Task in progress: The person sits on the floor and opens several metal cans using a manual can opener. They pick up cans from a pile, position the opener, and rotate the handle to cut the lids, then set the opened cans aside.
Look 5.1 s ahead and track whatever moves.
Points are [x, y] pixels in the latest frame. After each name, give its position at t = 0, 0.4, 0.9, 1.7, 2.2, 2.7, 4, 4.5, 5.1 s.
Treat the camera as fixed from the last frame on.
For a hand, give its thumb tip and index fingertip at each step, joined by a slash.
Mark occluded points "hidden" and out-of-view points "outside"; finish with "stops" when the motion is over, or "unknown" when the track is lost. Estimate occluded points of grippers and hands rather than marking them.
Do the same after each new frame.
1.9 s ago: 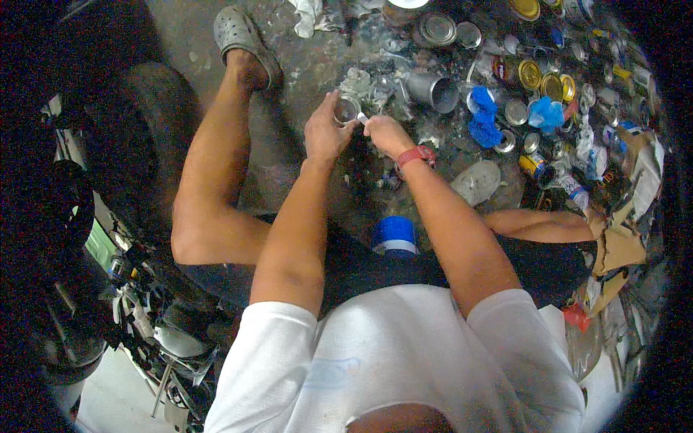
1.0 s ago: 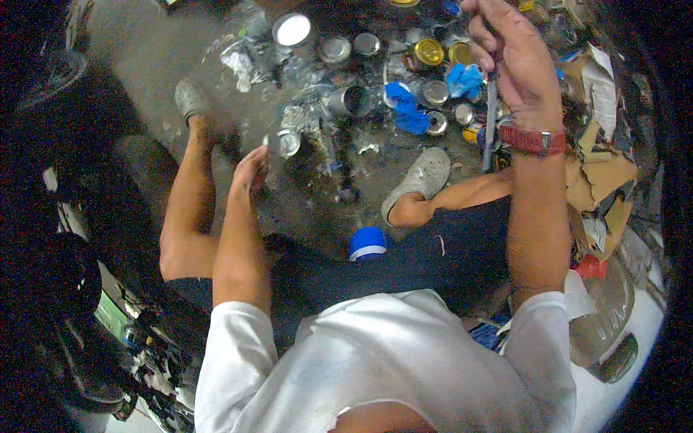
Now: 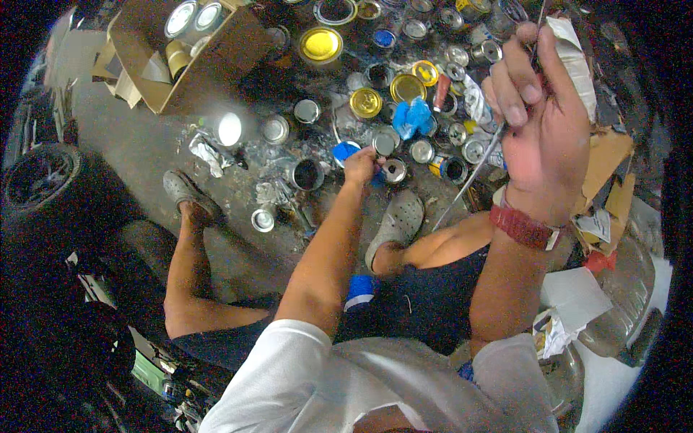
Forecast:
flat metal prying tool: [483, 160] [472, 146] [474, 144] [443, 124] [438, 106] [436, 112] [429, 197] [396, 203] [381, 193]
yellow and blue paint can: [277, 43] [277, 43] [277, 43] hidden hidden hidden [209, 192] [253, 161] [240, 168]
silver paint can lid: [276, 39] [276, 39] [276, 39] hidden hidden hidden [193, 195] [253, 160] [220, 184]
left hand: [375, 148]/[380, 149] [379, 150]/[380, 150] [330, 100]/[321, 93] [287, 42]/[282, 34] [289, 30]/[281, 21] [294, 18]/[287, 7] [209, 216]/[174, 164] [265, 175]/[235, 149] [203, 191]/[213, 178]
right hand: [551, 39]/[521, 30] [524, 27]/[487, 19] [524, 32]/[488, 25] [490, 23]/[462, 43] [472, 26]/[440, 61] [473, 30]/[439, 73] [484, 46]/[434, 59] [430, 48]/[386, 71] [403, 55]/[372, 77]

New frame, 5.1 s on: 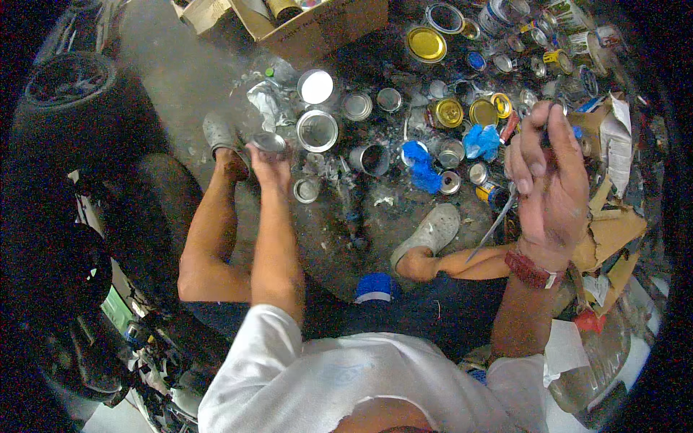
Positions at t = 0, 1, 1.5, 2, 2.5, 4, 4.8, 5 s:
flat metal prying tool: [506, 206] [493, 200] [490, 199] [495, 190] hidden hidden [434, 130] [432, 127]
yellow and blue paint can: [356, 105] [354, 101] [367, 123] [370, 126] [372, 126] [349, 131] stops
silver paint can lid: [356, 104] [363, 116] [367, 123] [372, 126] [371, 124] [199, 117] stops
left hand: [251, 143]/[264, 133] [354, 120]/[360, 96] [370, 145]/[362, 99] [374, 150]/[367, 106] [388, 146]/[367, 106] [205, 113]/[198, 100] stops
right hand: [559, 112]/[534, 115] [410, 124]/[413, 134] [399, 127]/[406, 136] [400, 130]/[409, 127] [393, 138]/[398, 132] [352, 151]/[347, 115] [351, 144]/[341, 109] [352, 143]/[343, 109]

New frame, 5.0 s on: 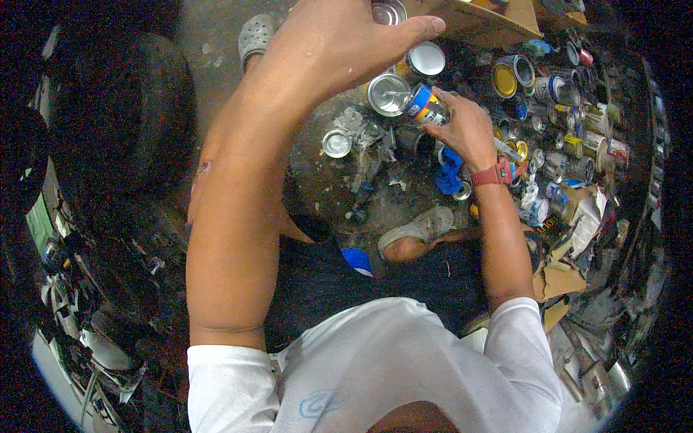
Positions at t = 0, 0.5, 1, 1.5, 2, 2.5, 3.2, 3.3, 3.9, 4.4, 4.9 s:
yellow and blue paint can: [428, 106] [431, 109] [438, 99] [449, 99] [459, 98] [460, 99] [462, 98] [462, 98] [441, 108] [433, 105] [431, 102]
silver paint can lid: [388, 12] [393, 15] [406, 19] [412, 13] [421, 9] [432, 26] [436, 25] [437, 22] hidden hidden hidden
left hand: [434, 21]/outside [447, 26]/outside [461, 33]/[407, 1] [456, 18]/[417, 5] [451, 11]/[421, 14] outside/[452, 10] outside outside outside outside outside
right hand: [427, 123]/[435, 90] [427, 127]/[437, 95] [434, 123]/[450, 83] [450, 125]/[465, 84] [456, 125]/[477, 85] [458, 124]/[479, 86] [458, 122]/[480, 84] [458, 124]/[480, 85] [442, 125]/[452, 93] [433, 121]/[440, 86] [435, 125]/[438, 85]

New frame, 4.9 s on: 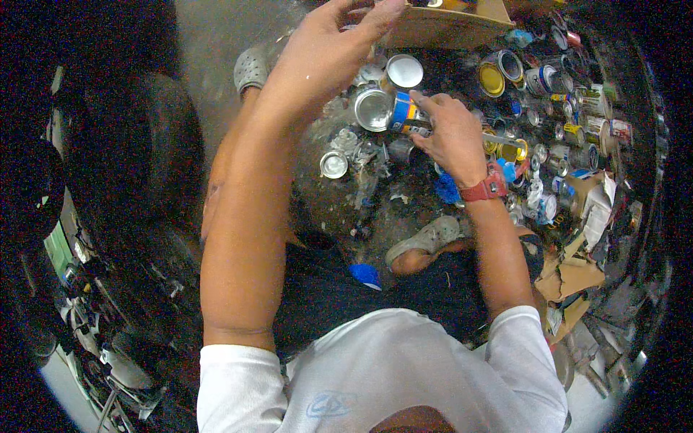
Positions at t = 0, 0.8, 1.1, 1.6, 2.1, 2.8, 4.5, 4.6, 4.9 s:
flat metal prying tool: [500, 141] [561, 176] [580, 191] [598, 179] hidden hidden hidden hidden hidden
yellow and blue paint can: [412, 114] [553, 108] [611, 151] [600, 135] [591, 139] [592, 141] [441, 203] [435, 200] [415, 189]
silver paint can lid: hidden [436, 75] [477, 79] [485, 72] [478, 70] [508, 81] [534, 109] stops
orange and blue lidded can: hidden outside outside outside outside outside [471, 1] [461, 32] [395, 212]
left hand: [401, 0]/[381, 2] [417, 40]/[436, 59] [478, 60]/[477, 72] [492, 70]/[469, 57] [478, 66]/[466, 58] [505, 73]/[499, 58] [477, 21]/outside [470, 64]/outside [401, 235]/[416, 197]
right hand: [418, 135]/[415, 95] [533, 119]/[556, 108] [600, 159]/[610, 158] [587, 145]/[597, 144] [563, 144]/[595, 129] [570, 143]/[587, 146] [432, 214]/[443, 180] [428, 212]/[436, 180] [417, 202]/[427, 176]

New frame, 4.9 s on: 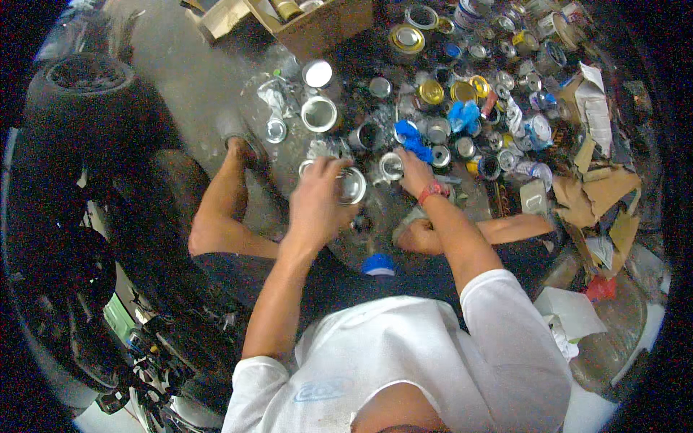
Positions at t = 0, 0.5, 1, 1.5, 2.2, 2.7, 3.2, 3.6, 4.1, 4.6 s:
flat metal prying tool: hidden [485, 190] [472, 218] [459, 217] [459, 204] [462, 208] [461, 200] [463, 204] [464, 214] [467, 212]
orange and blue lidded can: [346, 186] [386, 195] [393, 206] stops
left hand: [350, 201]/[342, 163] [386, 205]/[391, 185] [393, 220]/[389, 188] [398, 218]/[395, 190] stops
right hand: [400, 178]/[398, 151] [411, 182]/[419, 174] [403, 198]/[406, 196] [395, 203]/[398, 201] [399, 205]/[404, 203] [404, 203]/[407, 204] [404, 202]/[409, 201] [402, 203]/[404, 203] [403, 202]/[406, 201] [403, 209]/[407, 207]

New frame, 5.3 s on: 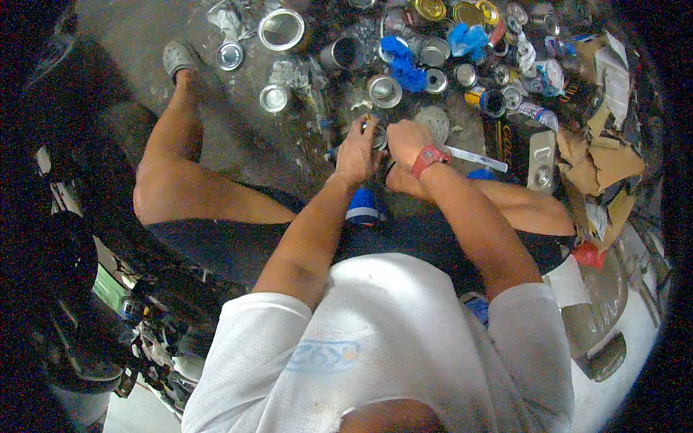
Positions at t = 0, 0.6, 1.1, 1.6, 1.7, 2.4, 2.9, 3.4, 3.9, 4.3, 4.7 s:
flat metal prying tool: [466, 155] [458, 148] [459, 136] [468, 147] [464, 146] [471, 154] [461, 150] [467, 145] [460, 138] [464, 151] [468, 163]
left hand: [380, 156]/[375, 119] [367, 149]/[367, 116] [370, 141]/[376, 115] [371, 146]/[378, 118] [371, 148]/[379, 120] [380, 154]/[375, 120] [383, 148]/[371, 114] [385, 148]/[370, 113] [381, 148]/[375, 117] stops

